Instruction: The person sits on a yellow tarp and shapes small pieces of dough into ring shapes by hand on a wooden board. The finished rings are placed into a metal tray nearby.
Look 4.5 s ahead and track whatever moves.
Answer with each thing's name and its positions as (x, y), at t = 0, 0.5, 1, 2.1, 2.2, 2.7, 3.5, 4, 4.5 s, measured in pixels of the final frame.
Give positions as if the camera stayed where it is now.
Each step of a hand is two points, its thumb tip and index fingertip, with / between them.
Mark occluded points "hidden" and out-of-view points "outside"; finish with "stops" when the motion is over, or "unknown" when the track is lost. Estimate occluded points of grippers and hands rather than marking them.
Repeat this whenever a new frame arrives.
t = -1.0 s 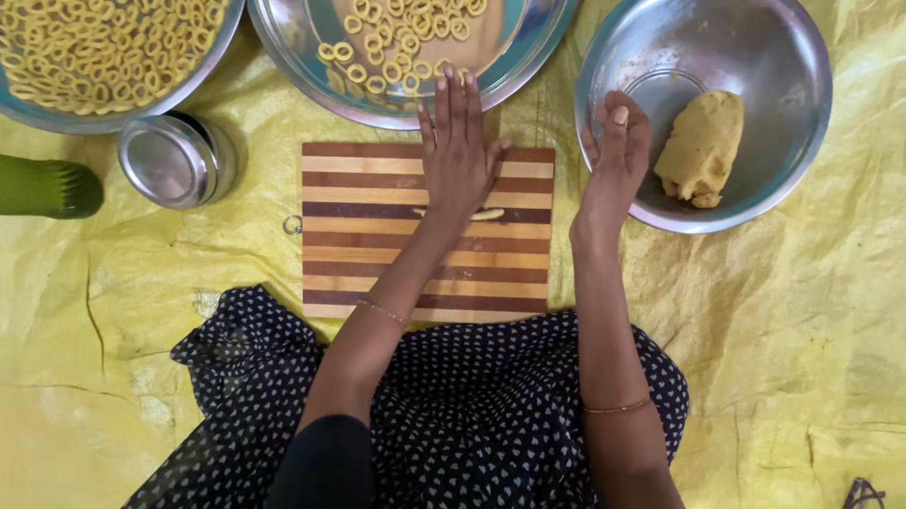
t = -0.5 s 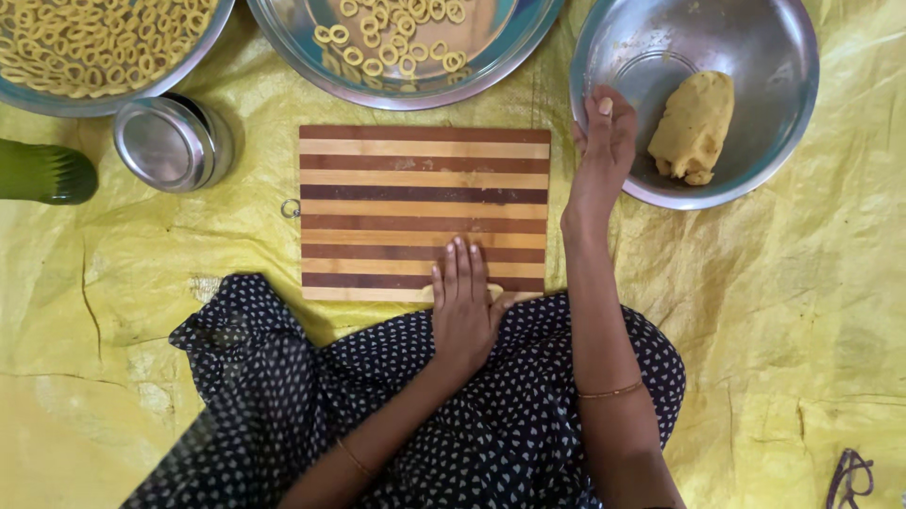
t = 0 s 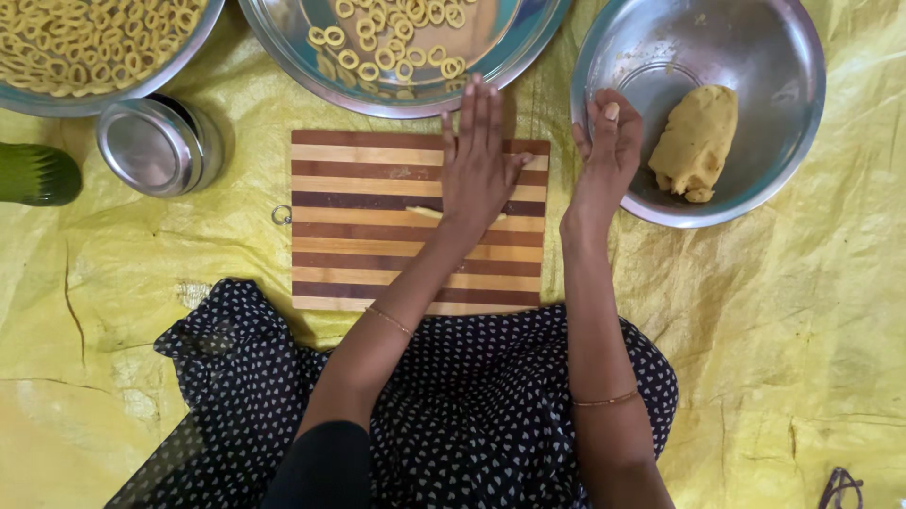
thin yellow dough strand: (457, 215) (458, 271) (459, 205) (459, 197) (462, 205) (450, 271) (454, 270) (471, 199) (462, 252)
left hand: (533, 151)/(491, 91) (503, 277)/(466, 215) (481, 134)/(434, 85) (546, 129)/(502, 70) (549, 150)/(509, 90) (526, 294)/(491, 237) (538, 300)/(508, 239) (565, 143)/(531, 86) (546, 267)/(514, 205)
right hand: (614, 108)/(605, 93) (618, 119)/(611, 102) (612, 113)/(603, 98) (619, 112)/(609, 96) (619, 115)/(609, 100) (620, 121)/(611, 106) (623, 122)/(614, 105) (628, 112)/(617, 96) (631, 117)/(624, 98)

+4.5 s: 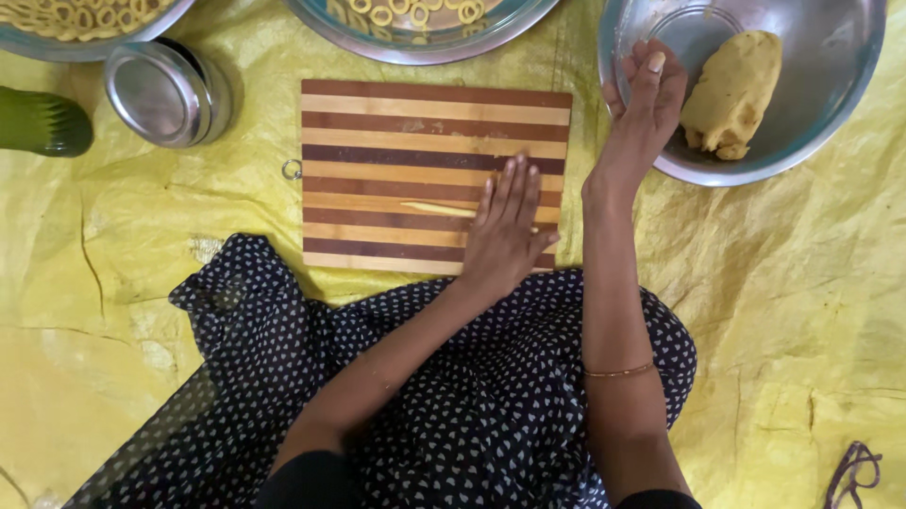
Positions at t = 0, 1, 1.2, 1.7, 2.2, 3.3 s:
thin yellow dough strand: (471, 215) (457, 225) (452, 232) (463, 156) (452, 219) (435, 217)
left hand: (560, 231)/(528, 165) (467, 203)/(429, 148) (482, 240)/(442, 186) (508, 77)/(469, 24) (466, 228)/(430, 170) (485, 232)/(455, 170)

